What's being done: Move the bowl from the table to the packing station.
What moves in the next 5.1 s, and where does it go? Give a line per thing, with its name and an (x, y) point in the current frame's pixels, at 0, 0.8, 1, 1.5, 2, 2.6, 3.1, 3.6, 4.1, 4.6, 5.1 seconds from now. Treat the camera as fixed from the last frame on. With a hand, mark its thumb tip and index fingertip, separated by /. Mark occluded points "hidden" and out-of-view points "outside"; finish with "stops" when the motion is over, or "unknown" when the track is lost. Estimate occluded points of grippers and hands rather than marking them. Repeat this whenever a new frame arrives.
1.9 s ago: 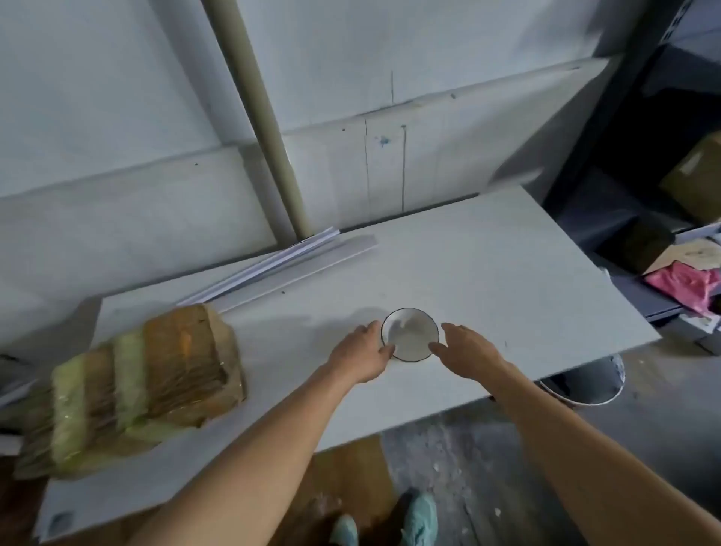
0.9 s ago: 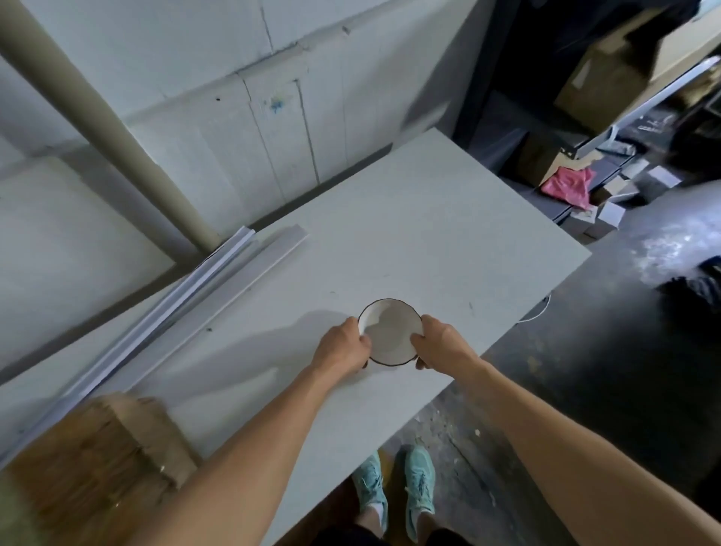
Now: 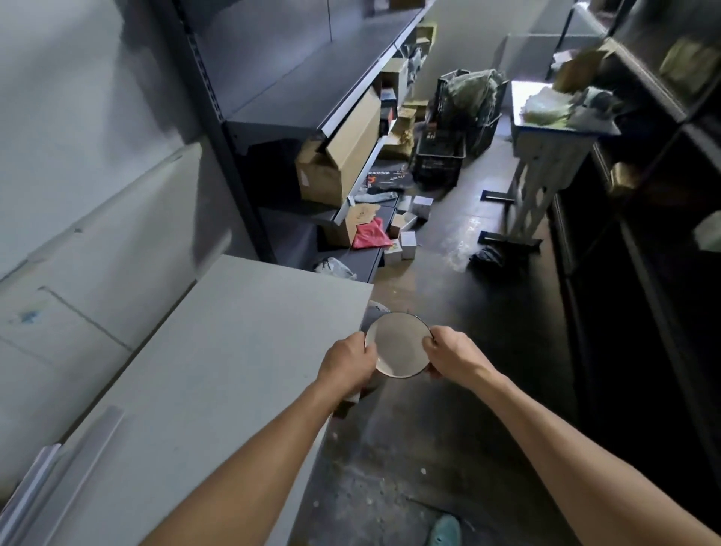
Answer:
white bowl with dark rim: (399, 344) (567, 269) (569, 254) (551, 192) (560, 165) (543, 127) (528, 97) (524, 75) (513, 67) (508, 59) (529, 66)
left hand: (369, 340)/(362, 352) (538, 261)/(533, 275) (539, 247)/(531, 260) (528, 186)/(523, 198) (538, 165)/(537, 175) (523, 131)/(524, 136) (511, 99)/(513, 105) (511, 78)/(511, 84) (501, 69)/(501, 73) (499, 58)/(497, 62) (523, 62)/(519, 68)
right hand: (431, 341)/(430, 357) (599, 275)/(594, 290) (600, 256)/(593, 271) (576, 192)/(569, 205) (582, 162)/(577, 174) (560, 121)/(562, 133) (544, 95)/(546, 104) (540, 73)/(540, 78) (527, 67)/(525, 72) (519, 63)/(517, 64) (539, 68)/(535, 72)

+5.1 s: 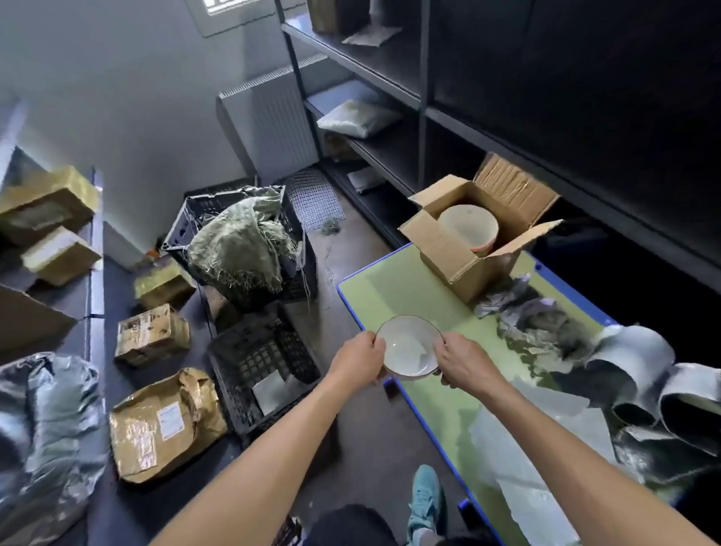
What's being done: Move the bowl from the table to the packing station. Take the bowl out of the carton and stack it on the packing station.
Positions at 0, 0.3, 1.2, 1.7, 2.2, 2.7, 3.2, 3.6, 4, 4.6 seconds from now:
white bowl with dark rim: (409, 347) (429, 322) (411, 310) stops
white bowl with red rim: (467, 229) (467, 229) (467, 229) (467, 229) (467, 229) (467, 229) (467, 229) (470, 227) (469, 227) (473, 205)
left hand: (380, 339)/(382, 355) (403, 310)/(404, 325) (397, 290)/(391, 298) (396, 285)/(393, 288) (417, 243)/(417, 246) (433, 209)/(439, 198) (446, 207)/(447, 192) (442, 224)/(458, 178) (447, 221)/(460, 170) (444, 214)/(456, 181)
right hand: (439, 341)/(437, 357) (458, 321)/(455, 336) (428, 322)/(425, 333) (425, 317)/(423, 329) (443, 282)/(445, 289) (453, 232)/(469, 228) (473, 229)/(483, 234) (486, 235)/(502, 234) (489, 236)/(507, 227) (504, 214)/(505, 208)

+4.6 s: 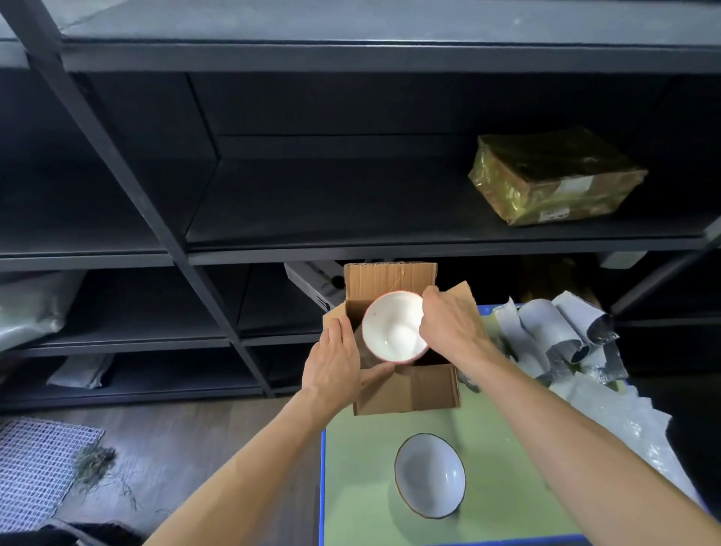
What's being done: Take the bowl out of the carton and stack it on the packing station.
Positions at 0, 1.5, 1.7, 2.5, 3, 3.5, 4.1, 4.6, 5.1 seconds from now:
white bowl with red rim: (395, 326) (438, 471) (435, 471) (437, 478) stops
white bowl with dark rim: hidden (390, 344) (390, 344) (390, 344) (390, 344) (385, 341) (396, 328) (432, 364) (447, 446)
left hand: (395, 362)/(344, 315) (456, 526)/(399, 439) (452, 523)/(395, 434) (446, 443)/(406, 396) (393, 368)/(366, 329) (399, 364)/(353, 312) (398, 353)/(357, 312) (417, 375)/(392, 331) (411, 459)/(404, 412)
right hand: (440, 315)/(434, 309) (478, 451)/(467, 439) (473, 454)/(463, 440) (463, 413)/(450, 410) (426, 345)/(420, 334) (414, 339)/(414, 328) (439, 320)/(434, 305) (478, 354)/(463, 334) (487, 430)/(472, 411)

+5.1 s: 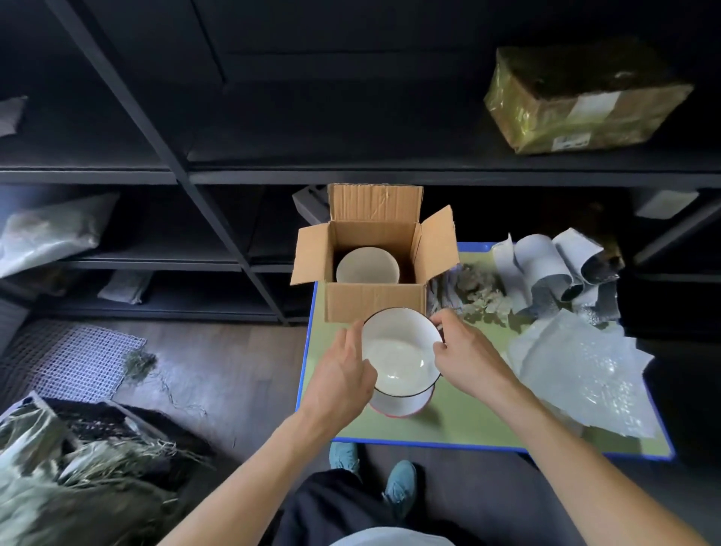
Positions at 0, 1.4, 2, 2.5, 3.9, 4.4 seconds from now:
white bowl with dark rim: (401, 351) (398, 375) (398, 375) (398, 375) (398, 375) hidden
white bowl with dark rim: (367, 268) (367, 268) (367, 268) (366, 271) (396, 304) (398, 362)
left hand: (365, 358)/(366, 320) (366, 323)/(366, 304) (360, 276)/(331, 247) (365, 276)/(322, 220) (400, 348)/(371, 279) (408, 409)/(367, 337)
right hand: (442, 342)/(432, 325) (420, 317)/(412, 311) (377, 264)/(387, 257) (388, 273)/(394, 253) (443, 299)/(431, 278) (440, 356)/(432, 337)

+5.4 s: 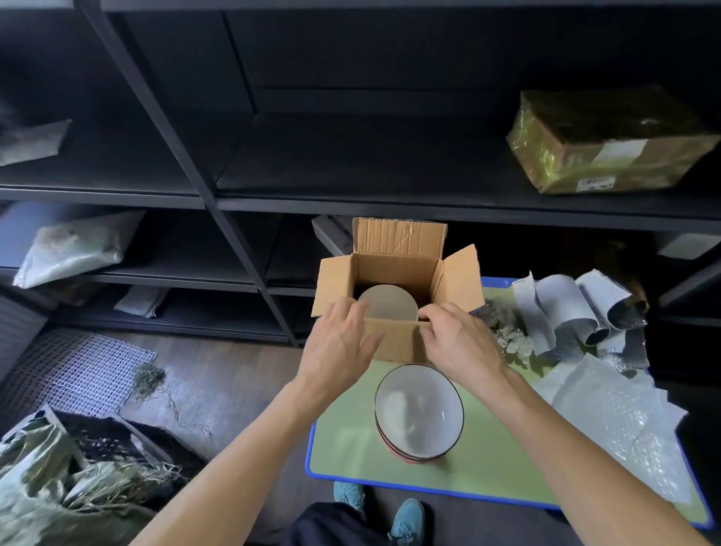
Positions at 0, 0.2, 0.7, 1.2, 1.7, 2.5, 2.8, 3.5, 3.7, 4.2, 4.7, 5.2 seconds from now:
white bowl with dark rim: (388, 303) (388, 303) (382, 308) (382, 308) (383, 290) (425, 359) (425, 396) (422, 408) stops
left hand: (381, 329)/(364, 302) (368, 308)/(353, 281) (370, 302)/(346, 262) (367, 302)/(344, 262) (369, 298)/(345, 267) (398, 362)/(391, 326) (395, 397)/(387, 359) (389, 413)/(383, 378) (390, 402)/(383, 367) (394, 377)/(394, 355) (389, 373)/(393, 367) (393, 370)/(395, 360)
right hand: (425, 322)/(420, 308) (414, 301)/(413, 298) (406, 306)/(413, 300) (413, 307)/(416, 289) (418, 283)/(418, 278) (479, 357)/(465, 344) (479, 396)/(464, 381) (471, 405)/(457, 388) (460, 393)/(456, 379) (454, 376)/(448, 352) (466, 393)/(445, 361) (455, 383)/(445, 356)

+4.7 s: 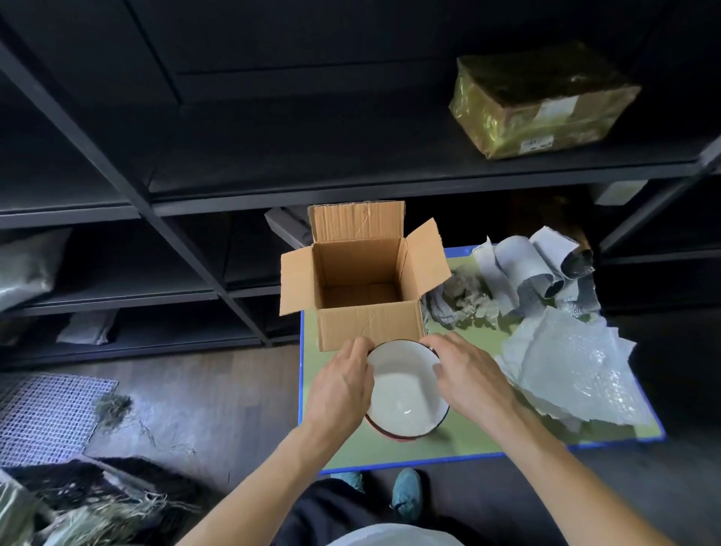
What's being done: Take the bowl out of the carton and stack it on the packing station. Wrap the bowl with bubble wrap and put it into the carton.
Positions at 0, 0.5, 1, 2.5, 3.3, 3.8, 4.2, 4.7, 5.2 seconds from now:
white bowl with dark rim: (406, 388) (404, 388) (409, 390) (409, 390) (409, 390) (406, 388) (416, 384) (509, 339) (517, 332)
bubble wrap sheet: (577, 364) (577, 364) (577, 364) (532, 336) (481, 313) (471, 318) (492, 322) (480, 380) (491, 378)
left hand: (368, 359)/(371, 352) (371, 355)/(372, 345) (404, 330)/(406, 321) (503, 317)/(505, 322) (440, 315)/(440, 326) (375, 350)/(376, 338) (383, 344)/(387, 333) (456, 315)/(457, 316) (463, 313)/(464, 317)
right hand: (445, 365)/(421, 337) (433, 356)/(420, 332) (449, 333)/(445, 318) (597, 352)/(596, 349) (546, 319)/(572, 324) (531, 329)/(546, 330) (565, 340)/(576, 339) (547, 340)/(523, 338) (562, 308)/(522, 319)

